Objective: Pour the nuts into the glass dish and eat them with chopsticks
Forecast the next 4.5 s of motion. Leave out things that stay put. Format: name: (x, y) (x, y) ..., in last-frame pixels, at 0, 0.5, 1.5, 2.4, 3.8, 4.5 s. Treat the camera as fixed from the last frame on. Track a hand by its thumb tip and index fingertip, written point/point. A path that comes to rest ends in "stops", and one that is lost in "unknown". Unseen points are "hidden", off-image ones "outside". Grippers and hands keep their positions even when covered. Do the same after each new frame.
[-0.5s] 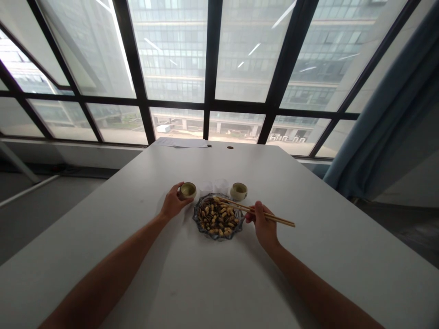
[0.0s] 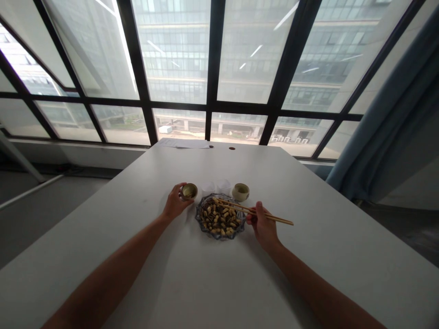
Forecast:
pair of wooden chopsticks: (256, 213) (251, 224) (255, 200) (247, 211) (259, 213) (260, 206)
right hand: (258, 202)/(251, 209) (244, 216)/(242, 224) (246, 187)/(245, 202) (236, 201)/(240, 218) (249, 204)/(250, 219) (263, 191)/(259, 204)

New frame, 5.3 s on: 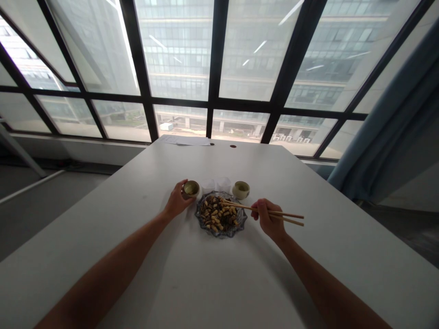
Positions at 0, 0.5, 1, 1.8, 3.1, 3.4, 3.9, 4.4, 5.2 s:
pair of wooden chopsticks: (263, 211) (264, 205) (255, 208) (264, 208) (270, 199) (268, 204) (249, 211) (248, 212) (256, 209)
left hand: (195, 197)/(188, 181) (192, 192)/(183, 181) (211, 189)/(207, 175) (216, 186)/(211, 173) (226, 190)/(227, 175) (224, 191)/(223, 179) (202, 202)/(204, 191) (200, 202)/(201, 193) (199, 200)/(199, 191)
right hand: (259, 200)/(253, 211) (268, 192)/(258, 203) (261, 195)/(252, 206) (270, 195)/(258, 205) (271, 189)/(259, 196) (263, 193)/(259, 206) (240, 203)/(238, 216) (242, 202)/(240, 214) (250, 198)/(245, 210)

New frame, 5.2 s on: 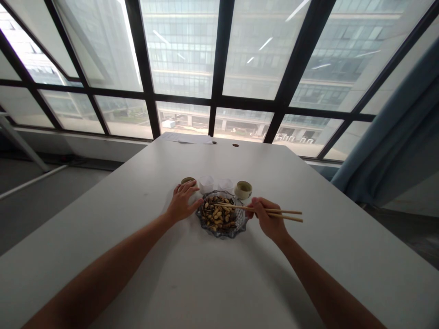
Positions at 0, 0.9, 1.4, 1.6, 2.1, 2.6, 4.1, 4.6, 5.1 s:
left hand: (200, 199)/(200, 190) (200, 199)/(201, 193) (200, 199)/(200, 191) (197, 194)/(196, 186) (197, 194)/(188, 177) (196, 195)/(187, 179) (195, 197)/(188, 180) (194, 196)/(187, 179) (197, 187)/(189, 173)
right hand: (253, 199)/(247, 211) (255, 199)/(252, 213) (255, 196)/(250, 210) (256, 196)/(251, 209) (255, 197)/(251, 209) (261, 194)/(257, 206) (262, 205)/(253, 214) (259, 197)/(257, 206) (270, 194)/(264, 204)

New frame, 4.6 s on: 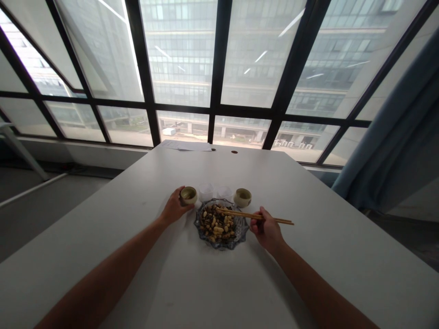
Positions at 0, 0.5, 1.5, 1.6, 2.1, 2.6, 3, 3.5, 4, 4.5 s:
pair of wooden chopsticks: (255, 217) (264, 214) (265, 214) (268, 214) (279, 212) (280, 212) (277, 212) (265, 218) (257, 221) (259, 224)
left hand: (193, 204)/(185, 187) (196, 195)/(188, 180) (206, 196)/(205, 180) (211, 194)/(208, 179) (228, 196)/(234, 180) (230, 197)/(236, 179) (229, 197)/(232, 181) (214, 205)/(217, 194) (199, 198)/(200, 191) (190, 195)/(186, 185)
right hand: (259, 204)/(257, 214) (270, 202)/(264, 212) (272, 200)/(265, 211) (275, 200)/(267, 211) (289, 200)/(279, 209) (289, 201)/(273, 207) (283, 201)/(266, 208) (261, 206)/(254, 217) (254, 207)/(249, 221) (254, 209)/(247, 222)

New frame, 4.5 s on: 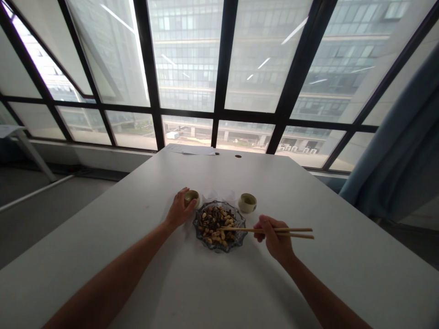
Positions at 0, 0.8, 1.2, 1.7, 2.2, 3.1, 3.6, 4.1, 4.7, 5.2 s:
pair of wooden chopsticks: (266, 231) (261, 228) (263, 224) (266, 224) (267, 229) (295, 210) (300, 210) (299, 211) (305, 213) (258, 228)
left hand: (194, 200)/(190, 190) (196, 203)/(189, 190) (196, 203)/(188, 190) (196, 203)/(188, 190) (196, 203)/(187, 190) (223, 200)/(219, 183) (250, 214)/(246, 198) (248, 215)/(250, 197) (251, 211)/(248, 193) (197, 199)/(196, 192)
right hand: (260, 216)/(253, 229) (257, 216)/(251, 226) (265, 209)/(259, 220) (271, 210)/(262, 221) (269, 217)/(258, 225) (302, 198)/(291, 207) (309, 199)/(296, 208) (302, 199)/(289, 208) (315, 198)/(294, 209) (250, 217)/(250, 230)

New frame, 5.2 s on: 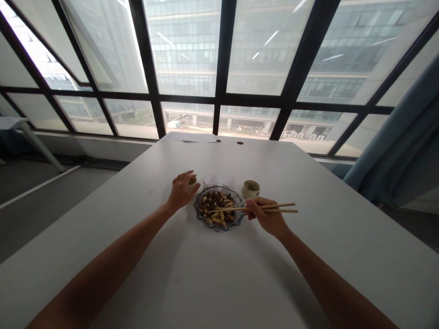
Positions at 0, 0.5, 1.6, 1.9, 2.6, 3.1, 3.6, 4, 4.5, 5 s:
pair of wooden chopsticks: (255, 209) (258, 213) (258, 212) (263, 205) (265, 204) (265, 204) (267, 205) (266, 206) (266, 207) (275, 213)
left hand: (198, 184)/(197, 177) (198, 191)/(196, 181) (199, 192)/(189, 176) (199, 192)/(188, 175) (198, 191)/(187, 175) (198, 191)/(187, 175) (198, 190)/(187, 175) (198, 190)/(187, 176) (198, 190)/(187, 174) (208, 181)/(204, 170)
right hand: (248, 199)/(248, 211) (250, 202)/(247, 215) (248, 201)/(248, 213) (263, 192)/(258, 203) (266, 192)/(260, 202) (269, 192)/(263, 201) (270, 194)/(261, 202) (271, 194)/(264, 203) (271, 194)/(265, 204) (282, 202)/(273, 211)

